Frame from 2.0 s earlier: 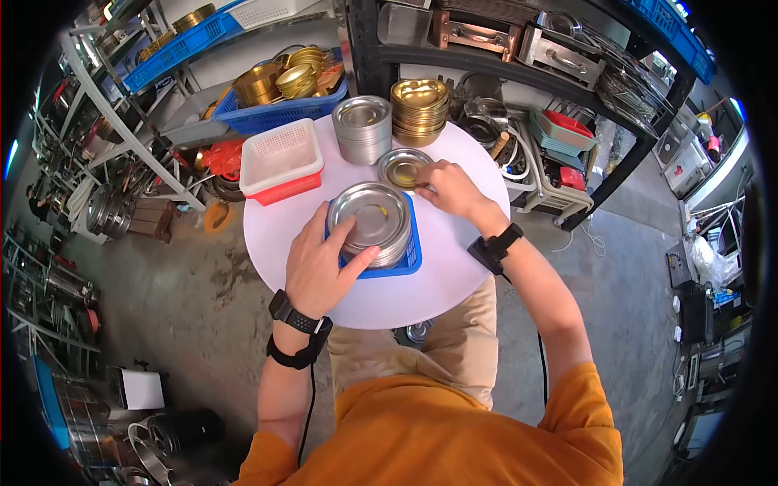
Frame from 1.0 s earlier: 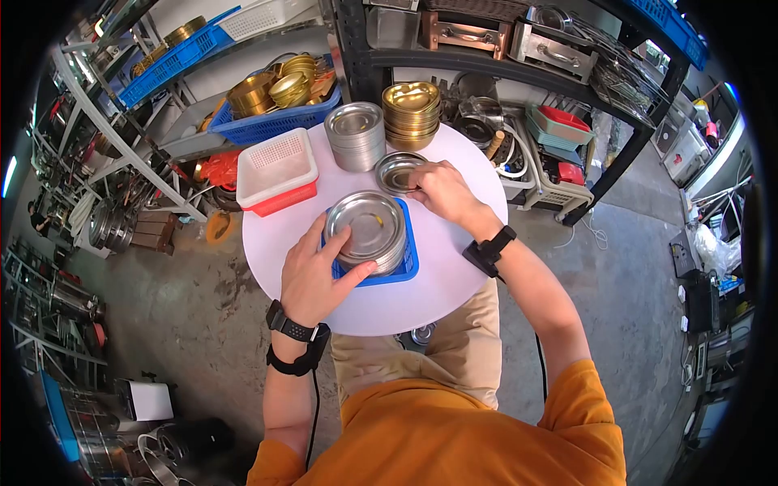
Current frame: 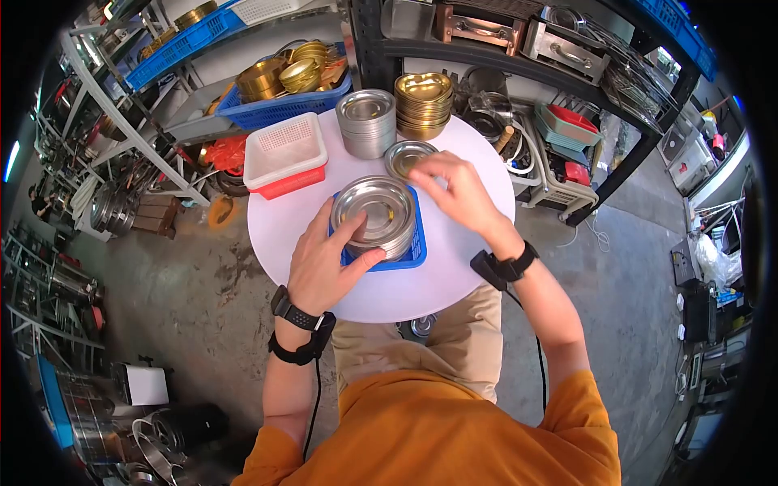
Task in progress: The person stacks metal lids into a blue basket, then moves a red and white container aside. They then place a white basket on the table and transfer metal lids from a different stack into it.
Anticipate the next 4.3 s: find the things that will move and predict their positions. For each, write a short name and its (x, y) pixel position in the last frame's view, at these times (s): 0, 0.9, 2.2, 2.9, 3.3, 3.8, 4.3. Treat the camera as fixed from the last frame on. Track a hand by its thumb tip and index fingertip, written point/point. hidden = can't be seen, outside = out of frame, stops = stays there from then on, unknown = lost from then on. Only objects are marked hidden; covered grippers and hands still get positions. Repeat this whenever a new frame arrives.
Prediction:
round steel lid: (411, 162) (422, 164) (374, 209) (374, 209) (374, 209) hidden hidden
round steel lid: hidden hidden (423, 161) (425, 165) (424, 165) (375, 186) (372, 208)
right hand: (411, 184)/(414, 173) (432, 188)/(436, 187) (410, 195)/(411, 186) (435, 191)/(438, 188) (434, 190)/(434, 183) (401, 211)/(407, 203) (429, 180)/(427, 169)

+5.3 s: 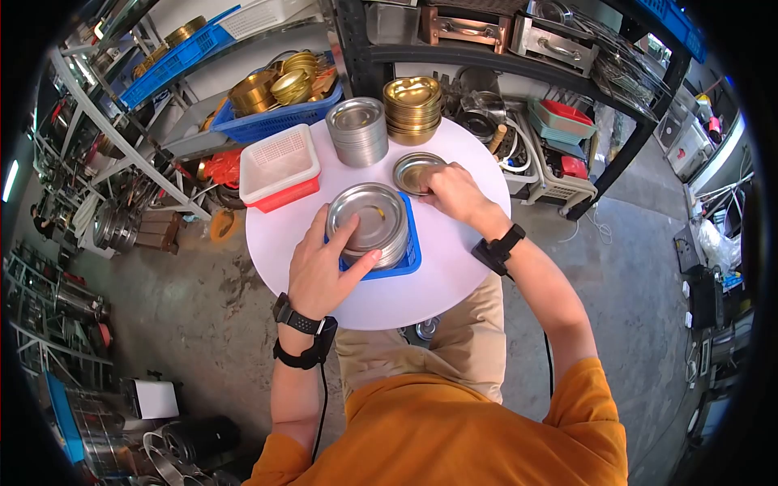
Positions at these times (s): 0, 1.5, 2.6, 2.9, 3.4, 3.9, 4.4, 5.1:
round steel lid: (419, 173) (366, 217) hidden hidden hidden hidden hidden hidden
round steel lid: hidden (419, 170) (366, 217) (366, 217) (366, 217) (366, 217) hidden hidden
round steel lid: hidden hidden (420, 172) (420, 172) (420, 172) (418, 166) (366, 195) (365, 217)
right hand: (425, 199)/(429, 192) (425, 191)/(425, 183) (428, 190)/(429, 184) (430, 195)/(433, 193) (427, 194)/(427, 191) (426, 183)/(425, 177) (398, 229)/(394, 220) (428, 195)/(433, 194)

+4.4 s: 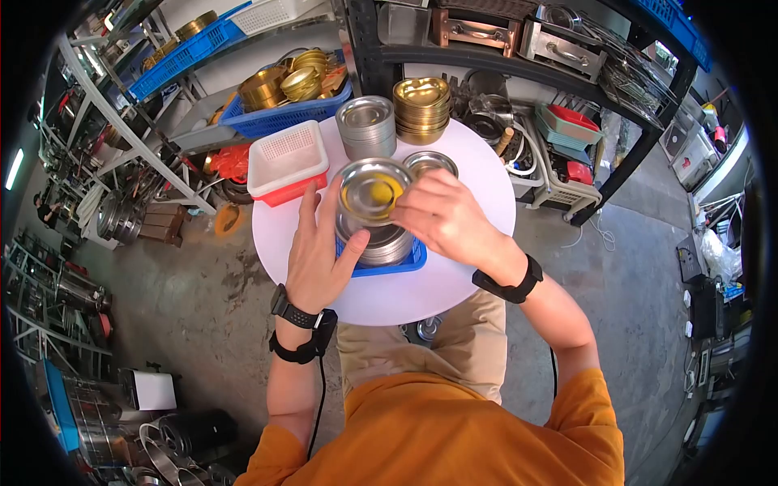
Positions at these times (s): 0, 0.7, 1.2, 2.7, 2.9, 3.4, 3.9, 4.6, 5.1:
round steel lid: (374, 191) (373, 212) (373, 212) hidden hidden hidden hidden hidden hidden
round steel lid: (429, 168) (429, 168) (428, 172) (372, 211) (372, 211) (372, 211) hidden hidden hidden
round steel lid: hidden hidden hidden (428, 173) (429, 173) (421, 152) (368, 211) stops
left hand: (369, 233)/(341, 181) (385, 250)/(365, 214) (382, 248)/(363, 213) (379, 250)/(362, 216) (379, 250)/(363, 216) (379, 250)/(358, 210) (379, 251)/(362, 214) stops
right hand: (405, 225)/(402, 215) (435, 194)/(439, 193) (436, 194)/(439, 192) (443, 194)/(443, 196) (440, 193)/(443, 193) (433, 171)/(434, 167) (400, 236)/(393, 222) (438, 197)/(442, 197) (437, 176)/(439, 174)

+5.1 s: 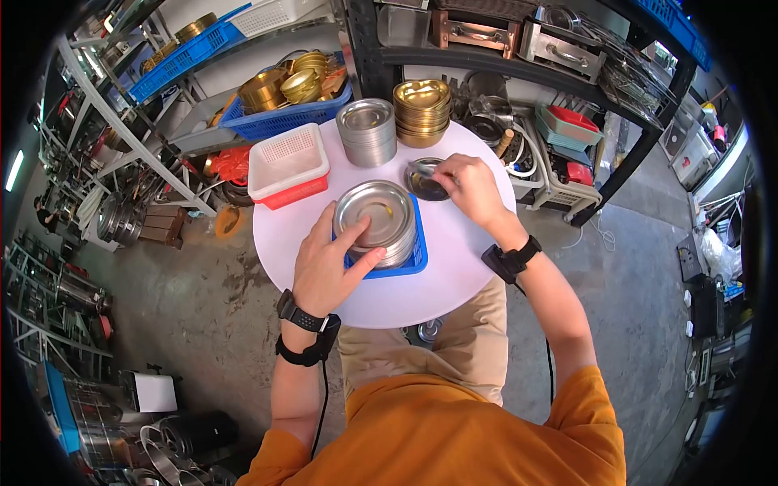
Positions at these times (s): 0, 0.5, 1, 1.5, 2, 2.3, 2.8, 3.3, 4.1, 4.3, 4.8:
round steel lid: (432, 169) (370, 216) (374, 213) (374, 213) (374, 213) (374, 213) hidden hidden hidden hidden hidden
round steel lid: hidden (433, 178) (433, 178) (435, 179) (433, 175) (407, 149) (373, 211) (373, 211) hidden hidden hidden
round steel lid: hidden hidden hidden hidden hidden (431, 180) (431, 180) (435, 178) (377, 195) (369, 213) (376, 212)
left hand: (380, 252)/(364, 219) (380, 253)/(352, 201) (382, 250)/(364, 214) unknown
right hand: (438, 178)/(439, 177) (401, 244)/(398, 234) (442, 201)/(443, 201) (446, 206)/(446, 200) (443, 197)/(444, 192) (425, 182)/(428, 175) (409, 241)/(404, 226) (445, 204)/(444, 200) (416, 223)/(405, 213) (406, 243)/(392, 229) (410, 228)/(406, 192)

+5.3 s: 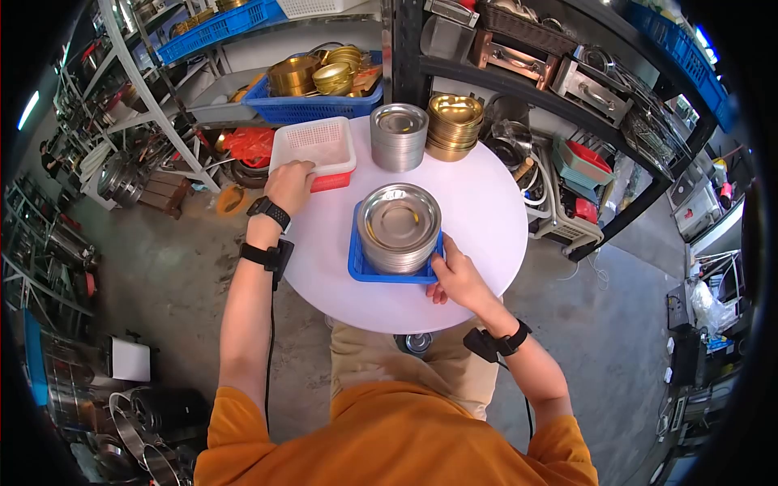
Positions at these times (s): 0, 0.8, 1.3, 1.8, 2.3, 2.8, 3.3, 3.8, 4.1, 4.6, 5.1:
round steel lid: (399, 217) (374, 186) (351, 179) (328, 174) stops
stack of steel lids: (399, 230) (373, 200) (352, 192) (330, 186) stops
blue plastic basket: (396, 243) (372, 218) (353, 210) (332, 202) stops
white plastic basket: (312, 147) (312, 143) (316, 135) (317, 132) (312, 132) (298, 77) (429, 244) (419, 249) stops
red and white plastic basket: (319, 174) (320, 169) (318, 163) (316, 155) (314, 148) (312, 140) stops
left hand: (310, 178)/(311, 167) (314, 168)/(311, 162) (318, 160)/(317, 155) (315, 159)/(314, 152) (301, 158)/(302, 149) (290, 115)/(287, 105) (423, 294)/(430, 282) (397, 300)/(379, 246) (388, 297)/(369, 245) stops
right hand: (434, 255)/(437, 237) (404, 229)/(409, 218) (388, 217)/(389, 208) (363, 209)/(370, 199) (373, 206)/(376, 216) (391, 216)/(386, 221) (493, 207)/(480, 208) (460, 229)/(463, 216) (461, 187)/(472, 179) (408, 151)/(416, 117) (404, 145)/(417, 136)

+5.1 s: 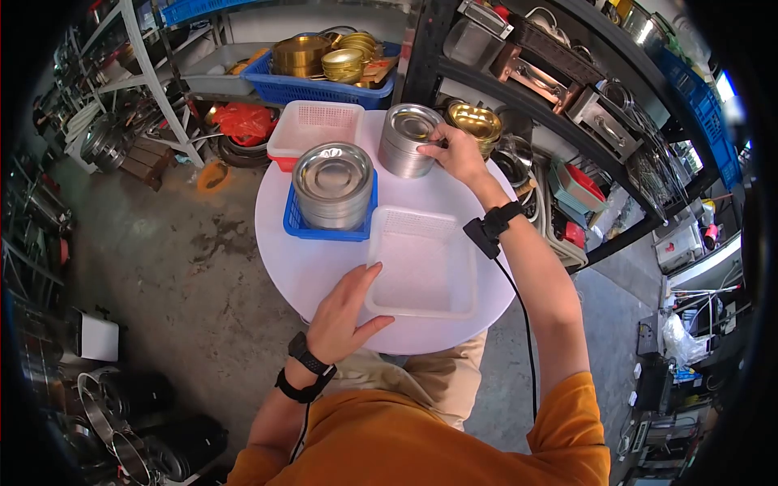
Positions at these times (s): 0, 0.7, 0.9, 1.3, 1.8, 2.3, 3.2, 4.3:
stack of steel lids: (410, 141) (435, 172) (447, 181) stops
round steel lid: (415, 123) (442, 156) (456, 169) (458, 170) (470, 176) (436, 262) (440, 292) (440, 292)
round steel lid: hidden hidden hidden hidden hidden (463, 174) (457, 171) (432, 273)
left hand: (392, 318)/(377, 264) (387, 317)/(375, 265) (388, 318)/(375, 265) (391, 318)/(379, 266) (389, 320)/(379, 268) (388, 324)/(382, 275) (384, 322)/(380, 273) (398, 268)/(405, 226)
right hand: (418, 151)/(433, 144) (450, 188)/(464, 181) (470, 201)/(472, 192) (479, 201)/(473, 193) (479, 209)/(481, 200) (443, 298)/(448, 295) (484, 203)/(474, 193) (457, 298)/(459, 295)

